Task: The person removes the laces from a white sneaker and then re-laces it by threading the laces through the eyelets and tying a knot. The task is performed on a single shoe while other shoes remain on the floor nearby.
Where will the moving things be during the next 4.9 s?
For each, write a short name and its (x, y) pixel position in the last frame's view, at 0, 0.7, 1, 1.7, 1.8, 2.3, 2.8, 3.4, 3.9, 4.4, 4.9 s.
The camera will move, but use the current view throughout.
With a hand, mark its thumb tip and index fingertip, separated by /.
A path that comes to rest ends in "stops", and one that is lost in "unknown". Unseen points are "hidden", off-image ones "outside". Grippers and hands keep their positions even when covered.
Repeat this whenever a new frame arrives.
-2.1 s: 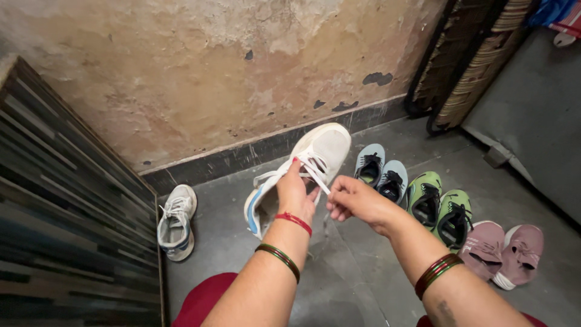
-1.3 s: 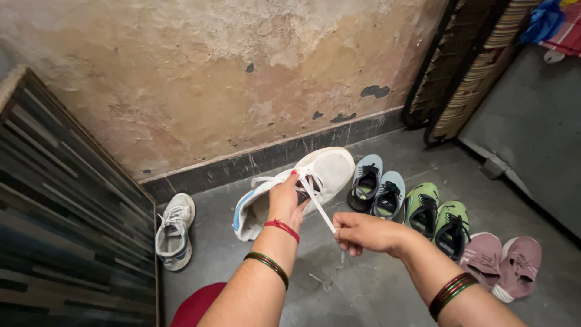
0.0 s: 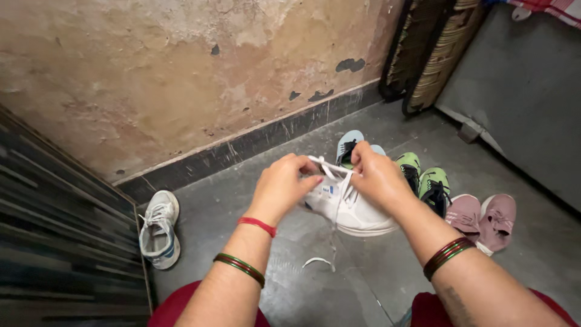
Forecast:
white shoelace: (341, 186) (335, 185) (335, 186) (334, 192) (334, 195) (337, 205) (336, 201) (332, 202) (333, 203) (337, 199) (346, 192)
left hand: (322, 179)/(314, 171) (309, 190)/(309, 189) (315, 189)/(312, 186) (316, 199)/(315, 194) (318, 201)/(319, 193) (323, 204)/(325, 193) (323, 203)/(330, 206) (330, 206)/(327, 213) stops
right hand: (354, 174)/(358, 162) (352, 173)/(356, 161) (351, 173)/(356, 162) (350, 183)/(350, 172) (350, 184)/(348, 175) (346, 204)/(343, 204) (341, 197)/(344, 197) (336, 202)/(339, 206) (334, 196)/(339, 199) (339, 186)/(331, 181) (359, 172)/(355, 168)

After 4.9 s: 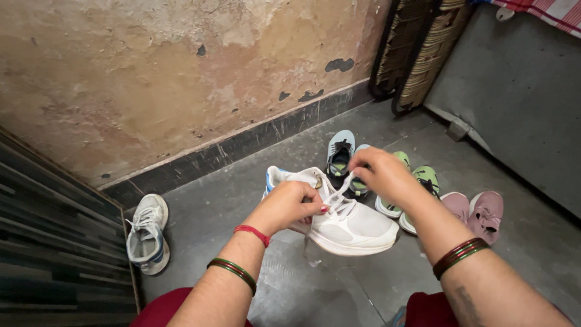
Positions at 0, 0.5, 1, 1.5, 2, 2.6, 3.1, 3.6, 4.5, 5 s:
white shoelace: (340, 193) (339, 193) (331, 199) (332, 200) (338, 197) (337, 199) (336, 197) (333, 199) (331, 206) (330, 209)
left hand: (326, 209)/(319, 214) (326, 209)/(320, 214) (326, 206)/(318, 213) (326, 208)/(319, 212) (327, 209)/(320, 211) (326, 208)/(319, 211) (325, 206)/(318, 212) (315, 211)/(321, 191) (324, 209)/(323, 203) (324, 209)/(322, 205)
right hand: (352, 173)/(348, 169) (352, 173)/(349, 169) (330, 198)/(324, 194) (335, 201)/(326, 195) (344, 184)/(338, 174) (339, 193)/(334, 185) (344, 188)/(341, 188) (339, 196)/(337, 195) (335, 205)/(330, 204) (336, 210)/(331, 208)

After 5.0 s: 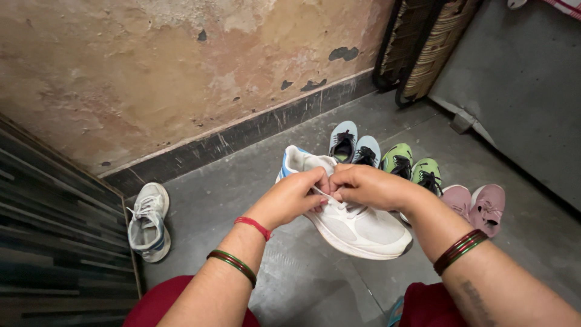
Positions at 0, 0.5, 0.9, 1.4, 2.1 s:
white sneaker with blue heel: (341, 205) (329, 191) (307, 168) (304, 161) (314, 169)
white shoelace: (332, 199) (323, 182) (302, 158) (303, 151) (309, 157)
left hand: (326, 199)/(324, 195) (318, 186)/(314, 180) (300, 162)/(296, 160) (296, 159)/(291, 155) (307, 161)/(305, 159)
right hand: (338, 200)/(333, 197) (329, 181)/(315, 160) (329, 172)/(317, 157) (329, 181)/(324, 177) (322, 169)/(324, 158)

